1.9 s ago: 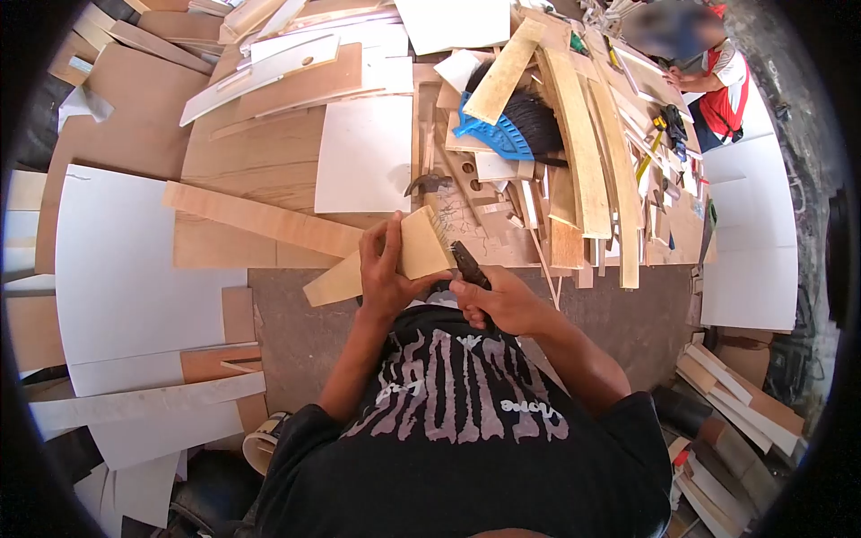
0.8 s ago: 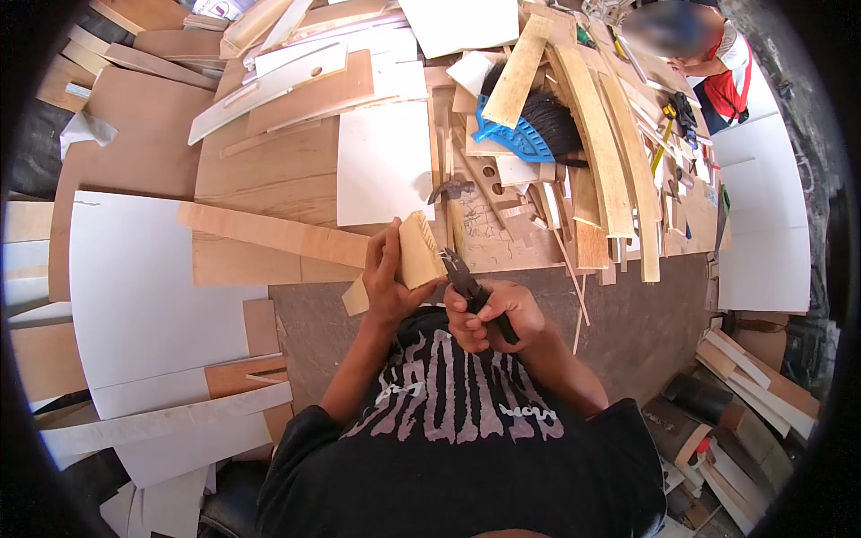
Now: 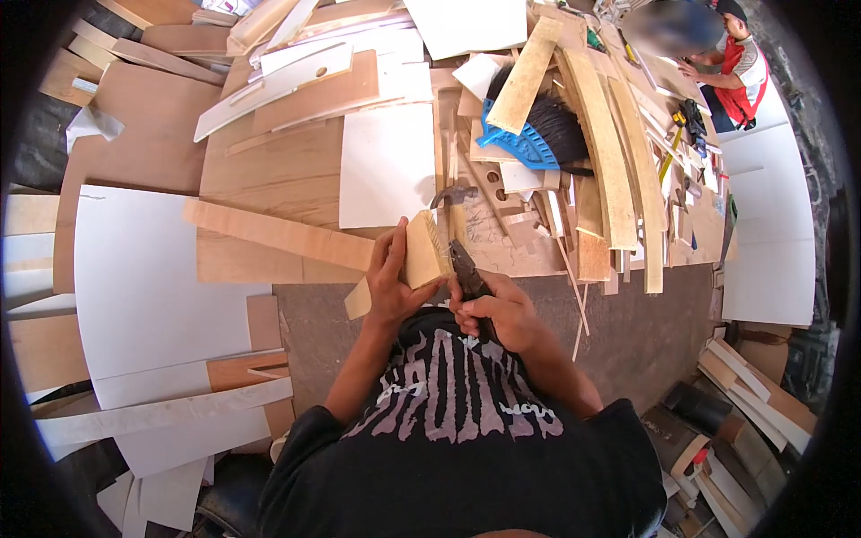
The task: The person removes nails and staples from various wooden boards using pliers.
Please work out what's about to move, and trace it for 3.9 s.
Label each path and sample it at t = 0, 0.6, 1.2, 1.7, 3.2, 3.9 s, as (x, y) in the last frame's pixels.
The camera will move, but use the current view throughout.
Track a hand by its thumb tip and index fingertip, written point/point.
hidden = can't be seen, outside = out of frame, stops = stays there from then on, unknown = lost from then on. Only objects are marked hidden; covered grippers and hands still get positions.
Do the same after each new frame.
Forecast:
tapered light wooden board: (410, 262) (420, 259) (409, 261) (388, 266) (378, 293) (411, 290)
black pliers: (472, 284) (483, 275) (466, 283) (493, 290) (492, 290) (495, 250)
left hand: (447, 275)/(402, 220) (456, 272)/(421, 213) (448, 277)/(403, 215) (444, 273)/(398, 211) (434, 295)/(407, 248) (452, 293)/(417, 248)
right hand: (465, 311)/(455, 298) (512, 282)/(493, 285) (472, 311)/(452, 301) (497, 315)/(492, 298) (477, 293)/(484, 312) (488, 252)/(479, 253)

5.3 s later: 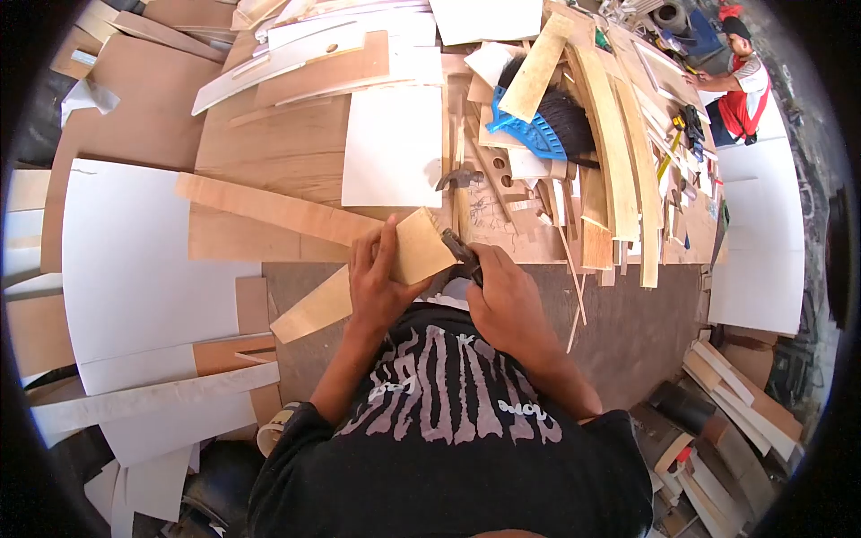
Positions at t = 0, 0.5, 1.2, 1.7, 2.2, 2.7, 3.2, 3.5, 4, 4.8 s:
tapered light wooden board: (370, 274) (348, 282) (354, 282) (366, 281) (372, 287) (389, 284) (431, 265) (453, 262) (431, 244) (402, 231)
black pliers: (467, 258) (442, 265) (446, 258) (459, 262) (470, 275) (491, 281) (530, 282) (546, 275) (520, 244) (495, 226)
left hand: (425, 274)/(393, 218) (407, 276)/(369, 221) (411, 273)/(374, 219) (422, 275)/(387, 222) (422, 285)/(394, 230) (437, 289)/(412, 234) (460, 276)/(438, 219) (480, 269)/(447, 219) (465, 261)/(411, 206) (427, 245)/(394, 191)
right hand: (480, 284)/(478, 250) (436, 277)/(456, 271) (440, 273)/(458, 253) (447, 278)/(467, 263) (459, 297)/(474, 289) (481, 313)/(495, 303) (526, 305)/(523, 297) (556, 285)/(545, 290) (511, 257)/(506, 257) (489, 232)/(497, 233)

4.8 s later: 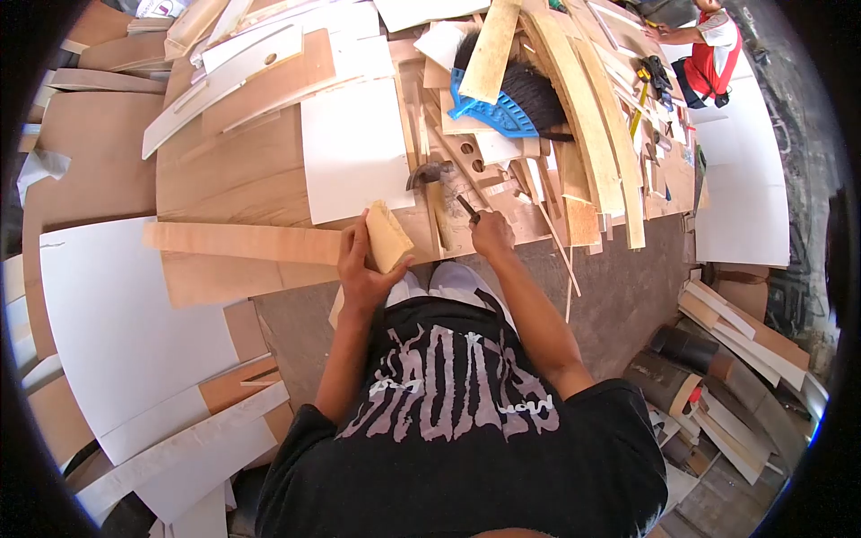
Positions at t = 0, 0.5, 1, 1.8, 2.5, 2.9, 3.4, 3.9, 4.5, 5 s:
tapered light wooden board: (381, 249) (365, 252) (351, 251) (407, 268) (431, 286) (424, 300) (408, 299) (424, 281) (448, 253) (440, 255)
black pliers: (474, 215) (478, 211) (441, 249) (481, 253) (501, 262) (499, 275) (491, 287) (501, 284) (514, 261) (524, 233)
left hand: (409, 257)/(364, 209) (395, 264)/(352, 212) (388, 259)/(330, 207) (447, 265)/(381, 223) (464, 279)/(410, 241) (465, 288)/(407, 252) (451, 290)/(398, 248) (464, 289)/(412, 234) (486, 267)/(429, 206) (477, 272)/(409, 219)
right hand: (469, 223)/(476, 221) (480, 225)/(488, 214) (429, 261)/(432, 244) (487, 268)/(487, 243) (507, 267)/(514, 251) (491, 288)/(502, 276) (476, 306)/(492, 315) (491, 283)/(504, 303) (521, 247)/(534, 285) (516, 236)/(511, 250)

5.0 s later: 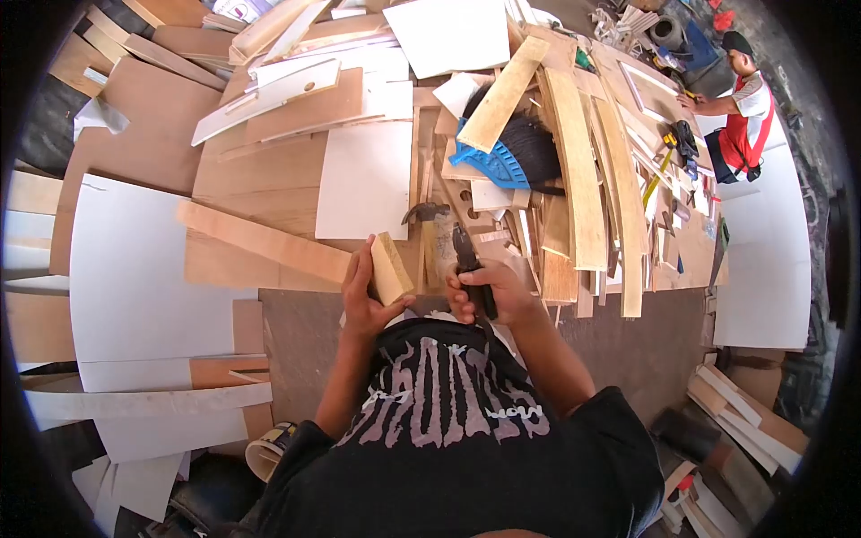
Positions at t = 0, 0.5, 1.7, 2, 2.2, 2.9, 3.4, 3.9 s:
tapered light wooden board: (387, 274) (397, 283) (344, 269) (312, 279) (297, 279) (287, 291) (287, 300) (284, 317)
black pliers: (471, 269) (482, 266) (417, 266) (377, 270) (368, 272) (354, 270) (362, 273) (381, 286)
left hand: (420, 297)/(367, 237) (429, 303)/(389, 242) (375, 296)/(339, 226) (354, 294)/(317, 232) (344, 286)/(307, 228) (335, 291)/(296, 240) (339, 295)/(300, 246) (349, 305)/(311, 256)
right hand: (461, 270)/(456, 283) (472, 273)/(486, 272) (405, 276)/(416, 269) (371, 280)/(384, 260) (366, 285)/(377, 266) (354, 285)/(369, 274) (362, 291)/(378, 282) (369, 306)/(387, 302)

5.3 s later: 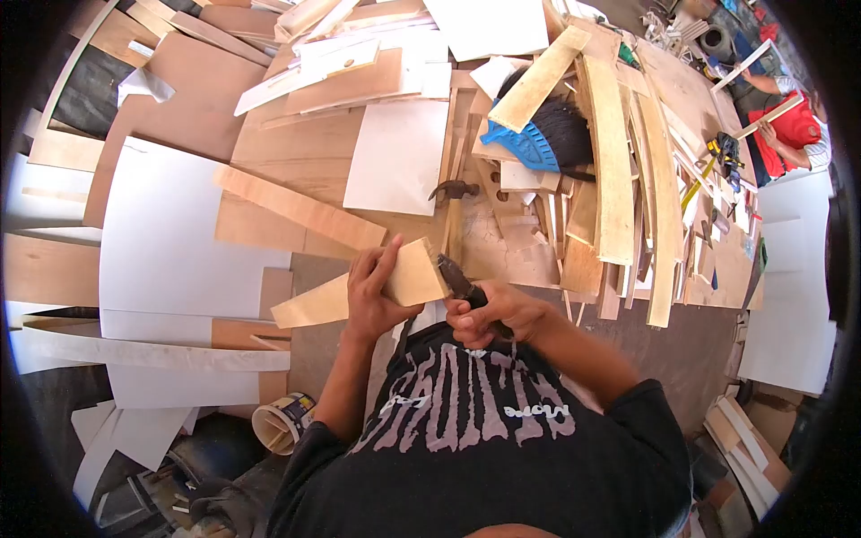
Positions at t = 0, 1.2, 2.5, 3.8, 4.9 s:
tapered light wooden board: (369, 288) (358, 218) (327, 226) (309, 245) (310, 252)
black pliers: (468, 291) (479, 243) (462, 224) (374, 241) (381, 233)
left hand: (416, 297)/(399, 237) (370, 243)/(351, 190) (336, 256)/(324, 197) (355, 256)/(331, 196) (362, 258)/(344, 202)
right hand: (459, 327)/(468, 309) (474, 231)/(468, 233) (453, 229)/(467, 233) (371, 255)/(387, 249) (385, 255)/(402, 240)

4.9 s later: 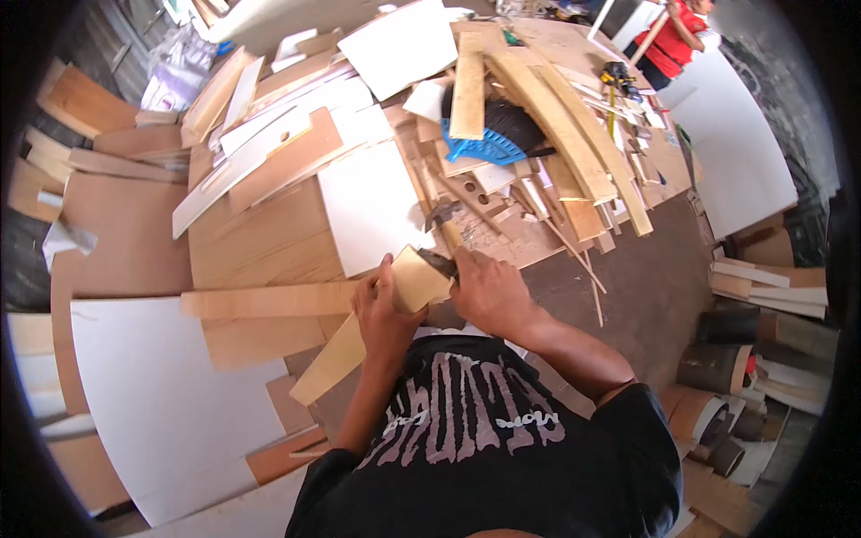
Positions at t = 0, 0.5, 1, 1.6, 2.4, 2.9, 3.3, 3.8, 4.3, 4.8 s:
tapered light wooden board: (373, 323) (400, 307) (425, 304) (474, 290) (425, 289) (401, 287) (402, 291) (388, 317) (404, 338) (436, 386)
black pliers: (444, 266) (482, 266) (519, 264) (542, 271) (486, 263) (484, 244) (490, 247) (486, 246) (491, 256) (511, 326)
left hand: (423, 303)/(389, 256) (456, 294)/(424, 244) (478, 297)/(448, 241) (515, 297)/(458, 247) (456, 313)/(407, 265) (426, 316)/(389, 261) (424, 321)/(389, 265) (415, 348)/(376, 290) (432, 364)/(386, 307) (464, 414)/(420, 354)
right hand: (459, 283)/(465, 262) (481, 303)/(490, 281) (519, 303)/(526, 283) (553, 285)/(544, 284) (476, 260)/(471, 256) (479, 256)/(487, 252) (485, 259)/(493, 246) (484, 258)/(484, 242) (484, 268)/(490, 239) (500, 347)/(501, 316)

